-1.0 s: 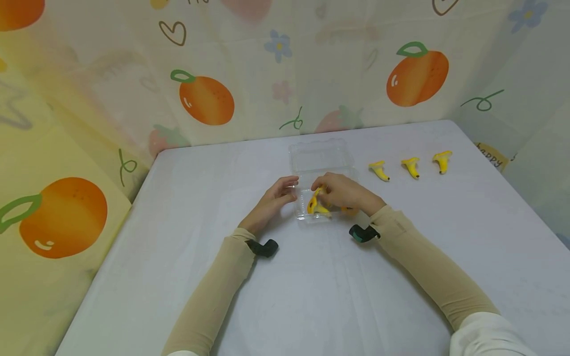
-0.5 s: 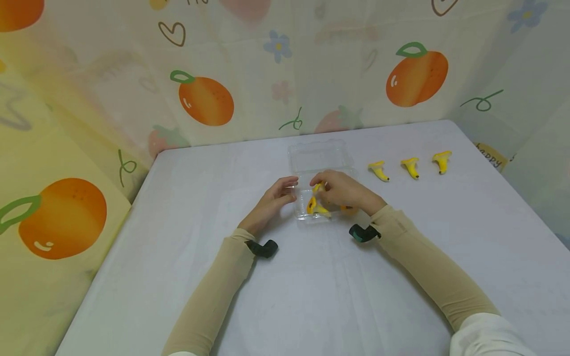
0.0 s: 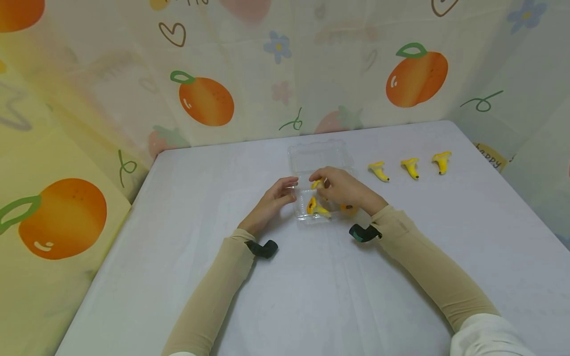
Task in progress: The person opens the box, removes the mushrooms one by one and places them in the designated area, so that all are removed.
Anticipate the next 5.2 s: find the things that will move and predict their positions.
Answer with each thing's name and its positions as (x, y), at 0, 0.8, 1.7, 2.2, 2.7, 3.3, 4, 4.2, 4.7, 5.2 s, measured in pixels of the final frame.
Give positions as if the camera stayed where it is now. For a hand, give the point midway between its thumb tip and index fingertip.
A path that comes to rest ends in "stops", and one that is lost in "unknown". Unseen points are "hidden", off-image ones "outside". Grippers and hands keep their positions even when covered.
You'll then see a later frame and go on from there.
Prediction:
yellow toy mushroom: (318, 185) (320, 182) (322, 180) (322, 179) (323, 177) (332, 173) (340, 171) (343, 169) (349, 169) (354, 170)
right hand: (309, 186) (310, 184) (313, 181) (313, 181) (313, 179) (322, 175) (329, 171) (331, 170) (338, 171) (342, 171)

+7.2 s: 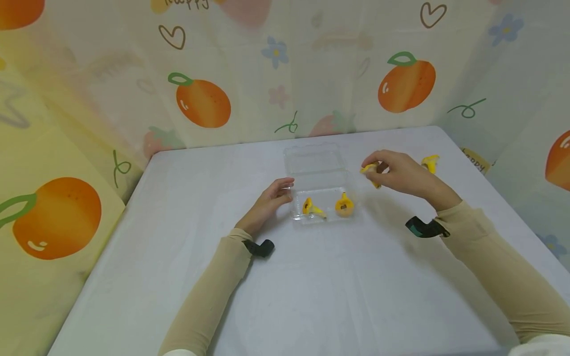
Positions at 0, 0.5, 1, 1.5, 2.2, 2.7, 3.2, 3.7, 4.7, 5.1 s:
yellow toy mushroom: (371, 173) (379, 177) (384, 183) (388, 189) (388, 195) (389, 200) (389, 203) (389, 205) stops
right hand: (359, 173) (366, 177) (371, 182) (374, 188) (374, 194) (374, 197) (376, 200) stops

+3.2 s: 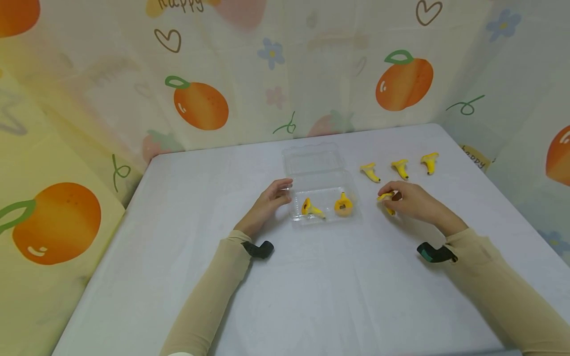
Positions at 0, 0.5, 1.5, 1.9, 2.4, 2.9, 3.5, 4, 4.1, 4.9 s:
right hand: (374, 200) (375, 202) (374, 205) (373, 204) (373, 201) (372, 193) (370, 182) (364, 170) (361, 168) (338, 162)

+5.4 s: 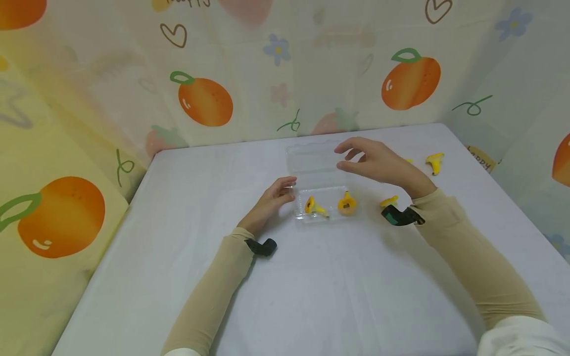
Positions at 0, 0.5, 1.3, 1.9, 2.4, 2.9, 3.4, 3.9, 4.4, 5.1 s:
right hand: (333, 161) (322, 164) (312, 174) (309, 180) (306, 184) (306, 186) (306, 190) (303, 197) (302, 203) (304, 205)

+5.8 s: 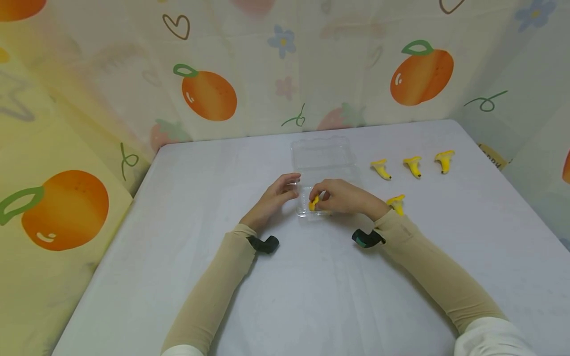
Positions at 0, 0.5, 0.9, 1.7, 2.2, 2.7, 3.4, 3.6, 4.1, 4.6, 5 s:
yellow toy mushroom: (317, 204) (318, 201) (320, 199) (323, 194) (323, 193) (324, 191) (322, 192) (325, 190) (329, 186) (333, 183) (339, 180)
right hand: (309, 204) (310, 200) (312, 199) (313, 193) (313, 190) (314, 188) (312, 188) (315, 186) (319, 183) (323, 180) (329, 176)

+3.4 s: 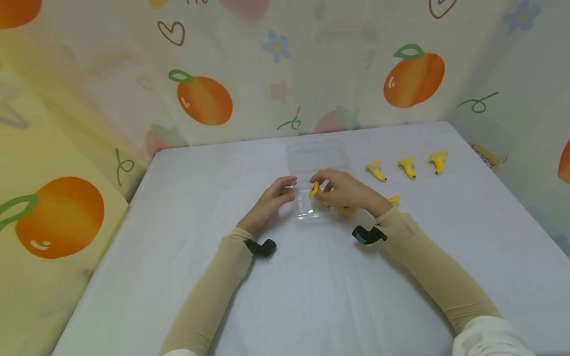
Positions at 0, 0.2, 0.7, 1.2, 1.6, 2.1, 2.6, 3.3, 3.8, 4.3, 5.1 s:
yellow toy mushroom: (318, 194) (321, 193) (325, 188) (328, 185) (335, 182) (344, 169) (355, 163) (370, 162) (382, 161) (392, 162) (411, 163)
right hand: (308, 190) (311, 188) (315, 186) (319, 182) (324, 178) (335, 167) (345, 162) (361, 159) (370, 159) (381, 159) (399, 161)

